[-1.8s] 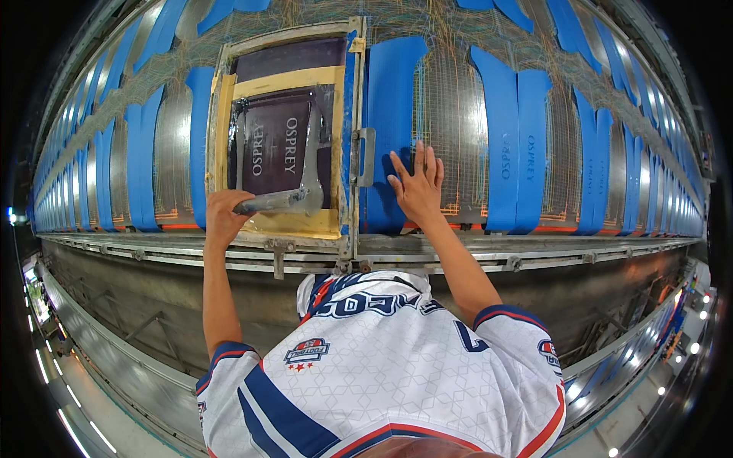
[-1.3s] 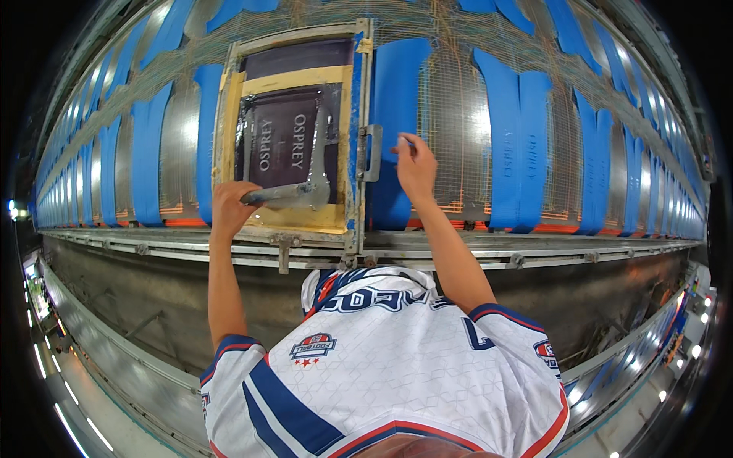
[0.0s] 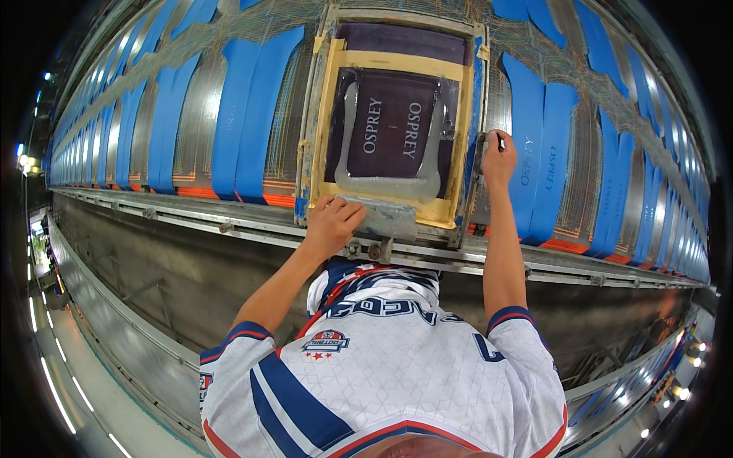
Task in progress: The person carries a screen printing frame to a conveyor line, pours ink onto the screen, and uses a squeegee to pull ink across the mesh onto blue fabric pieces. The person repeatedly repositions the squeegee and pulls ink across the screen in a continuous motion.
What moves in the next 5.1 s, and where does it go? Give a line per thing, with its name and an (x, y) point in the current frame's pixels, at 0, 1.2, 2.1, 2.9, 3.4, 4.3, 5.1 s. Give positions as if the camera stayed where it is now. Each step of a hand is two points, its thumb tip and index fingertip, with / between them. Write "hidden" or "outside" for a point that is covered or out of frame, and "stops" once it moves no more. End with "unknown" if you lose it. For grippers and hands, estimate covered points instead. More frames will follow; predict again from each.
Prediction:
metal screen printing frame with OSPREY stencil: (393, 128) (392, 120) (394, 125) (260, 120) stops
gray ink-covered squeegee: (376, 218) (392, 183) (394, 181) (251, 172) (245, 149) (249, 166) (244, 172)
left hand: (349, 226)/(362, 210) (370, 183)/(376, 167) (369, 190)/(375, 177) (234, 184)/(236, 170) (228, 156)/(233, 151) (237, 168)/(237, 157) (230, 180)/(230, 169)
right hand: (490, 133)/(489, 132) (418, 185)/(416, 169) (486, 132)/(495, 134) (344, 102)/(348, 112) (328, 105)/(338, 105) (265, 169)/(266, 156) (280, 137)/(296, 125)

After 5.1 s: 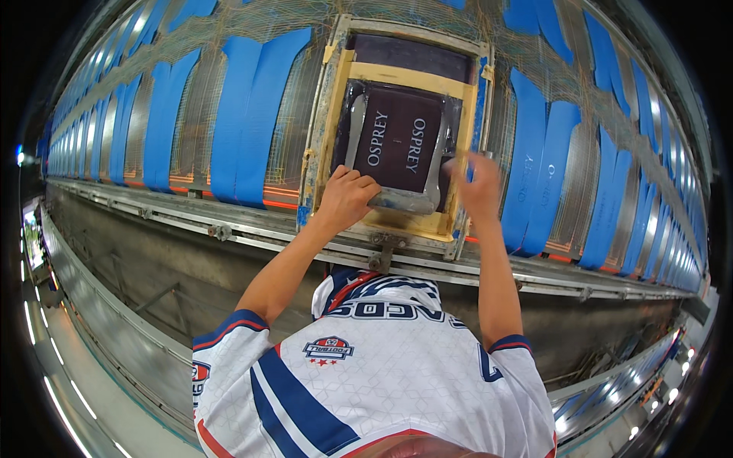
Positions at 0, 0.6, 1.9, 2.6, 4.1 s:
gray ink-covered squeegee: (395, 198) (395, 197) (415, 95) (420, 91) (378, 236)
left hand: (370, 203)/(377, 191) (367, 201)/(375, 189) (395, 103)/(396, 92) (400, 102)/(395, 90) (353, 237)/(367, 227)
right hand: (450, 172)/(461, 160) (498, 144)/(496, 150) (428, 117)/(437, 107) (432, 111)/(439, 101) (485, 158)/(482, 163)

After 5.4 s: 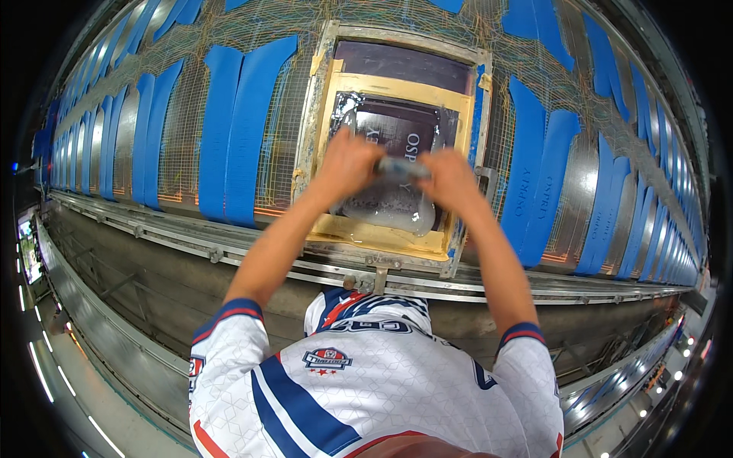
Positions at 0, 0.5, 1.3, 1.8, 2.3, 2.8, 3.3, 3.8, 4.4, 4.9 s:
gray ink-covered squeegee: (399, 168) (403, 162) (390, 217) (375, 242) (402, 133) (398, 146) (407, 96) (384, 216) (375, 229) (390, 161)
left hand: (378, 174)/(378, 163) (381, 167)/(379, 158) (359, 225)/(368, 210) (348, 249)/(361, 237) (373, 136)/(379, 128) (378, 155)/(377, 142) (388, 110)/(387, 92) (362, 219)/(367, 206) (347, 240)/(361, 224) (370, 167)/(370, 154)
right hand: (419, 182)/(422, 169) (421, 173)/(424, 162) (496, 156)/(493, 161) (482, 166)/(478, 171) (460, 139)/(464, 130) (414, 163)/(420, 149) (420, 115)/(428, 103) (399, 221)/(406, 203) (486, 156)/(486, 161) (489, 158)/(489, 161)

